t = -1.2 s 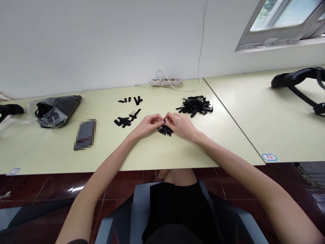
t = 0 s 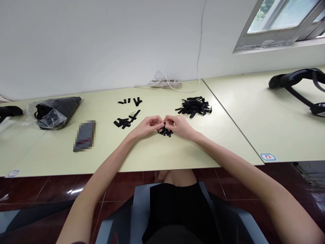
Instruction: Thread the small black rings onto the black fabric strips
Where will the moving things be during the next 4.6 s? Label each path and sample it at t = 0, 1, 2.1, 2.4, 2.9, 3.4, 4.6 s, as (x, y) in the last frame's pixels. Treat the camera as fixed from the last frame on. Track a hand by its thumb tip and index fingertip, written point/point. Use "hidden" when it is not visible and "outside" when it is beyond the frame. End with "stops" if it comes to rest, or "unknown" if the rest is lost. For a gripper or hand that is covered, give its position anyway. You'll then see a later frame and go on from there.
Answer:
black fabric strip: (164, 123) (164, 122) (164, 121) (162, 115) (161, 112) (162, 118) (160, 113)
left hand: (166, 125)/(163, 128) (166, 122)/(162, 125) (165, 121)/(161, 125) (160, 116)/(157, 119) (158, 114)/(155, 119) (163, 118)/(159, 123) (157, 110)/(153, 115)
right hand: (165, 125)/(168, 127) (164, 122)/(166, 126) (162, 121)/(168, 126) (165, 116)/(169, 123) (164, 119)/(165, 119) (164, 120)/(163, 122) (169, 116)/(165, 116)

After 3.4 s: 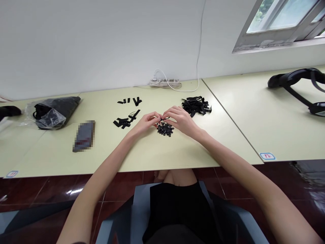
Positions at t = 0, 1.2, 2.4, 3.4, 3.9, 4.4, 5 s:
left hand: (163, 118)/(159, 122) (157, 110)/(153, 115) (161, 114)/(157, 118) (160, 113)/(162, 113) (162, 117)/(161, 116) (161, 115)/(159, 113) (161, 116)/(158, 115)
right hand: (164, 120)/(163, 121) (169, 116)/(165, 115) (165, 121)/(162, 117) (164, 119)/(165, 122) (165, 118)/(165, 116) (163, 116)/(166, 117) (164, 112)/(166, 115)

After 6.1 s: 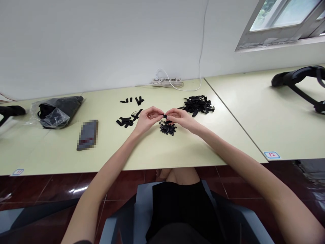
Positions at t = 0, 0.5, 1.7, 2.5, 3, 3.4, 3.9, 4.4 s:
black fabric strip: (165, 116) (166, 117) (188, 107) hidden hidden hidden hidden hidden
black fabric strip: (139, 112) (139, 112) (143, 114) (155, 117) (157, 116) (161, 118) (163, 115) (166, 116)
left hand: (165, 117)/(162, 115) (165, 116)/(162, 116) (145, 116)/(149, 114) (158, 114)/(154, 108) (164, 119)/(163, 113) (166, 120)/(164, 118) (164, 116)/(163, 117) (165, 117)/(164, 116)
right hand: (166, 118)/(166, 117) (168, 116)/(168, 114) (185, 108)/(182, 107) (170, 117)/(166, 114) (166, 118)/(168, 121) (166, 117)/(169, 121) (166, 113)/(172, 118) (168, 110)/(172, 118)

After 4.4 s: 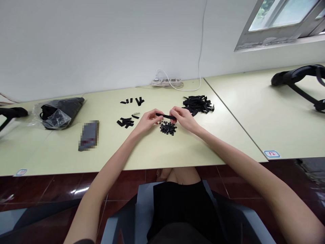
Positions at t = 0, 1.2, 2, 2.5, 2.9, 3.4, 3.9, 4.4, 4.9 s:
left hand: (165, 117)/(164, 116) (167, 118)/(164, 121) (167, 118)/(164, 123) stops
right hand: (168, 110)/(172, 118) (167, 120)/(168, 120) (166, 119)/(167, 121) (165, 120)/(169, 123) (168, 119)/(169, 122) (168, 121)/(168, 123) stops

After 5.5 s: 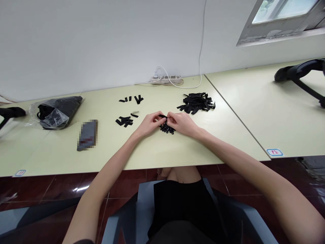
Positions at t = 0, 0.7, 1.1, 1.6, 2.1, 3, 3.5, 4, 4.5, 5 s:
left hand: (167, 119)/(165, 121) (166, 117)/(163, 120) (166, 118)/(164, 120) (166, 118)/(165, 120) (166, 116)/(163, 120) (167, 117)/(165, 122) (167, 118)/(163, 122) (167, 120)/(164, 124) (163, 113)/(160, 119) (160, 110)/(158, 116)
right hand: (168, 120)/(170, 123) (169, 120)/(171, 124) (168, 121)/(171, 126) (168, 121)/(172, 126) (168, 120)/(173, 125) (166, 117)/(167, 118) (167, 119)/(168, 119) (169, 122)/(169, 121) (170, 116)/(166, 115) (166, 118)/(164, 115)

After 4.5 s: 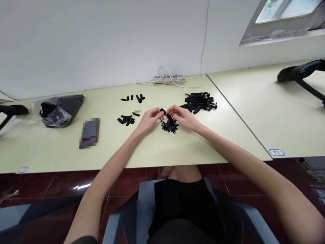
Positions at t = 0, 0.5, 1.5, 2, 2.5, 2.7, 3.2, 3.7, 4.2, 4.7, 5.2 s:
black fabric strip: (166, 114) (163, 110) (171, 113) (171, 113) (167, 114) (166, 113) (166, 111) (167, 112) (183, 101) (199, 99) (196, 100)
left hand: (165, 112)/(162, 118) (162, 108)/(160, 115) (165, 112)/(166, 112) (166, 112)/(167, 112) (167, 113)/(166, 113) (165, 112)/(163, 111) (166, 111)/(162, 112) (165, 109)/(162, 114) (163, 108)/(161, 113) (146, 112)/(145, 108) (146, 110)/(146, 110)
right hand: (172, 115)/(167, 114) (168, 117)/(166, 114) (169, 112)/(171, 114) (169, 111)/(172, 114) (167, 115)/(169, 115) (168, 115)/(168, 112) (169, 110)/(171, 109) (170, 110)/(170, 110) (185, 101)/(184, 101) (198, 100)/(194, 99) (194, 100)/(189, 101)

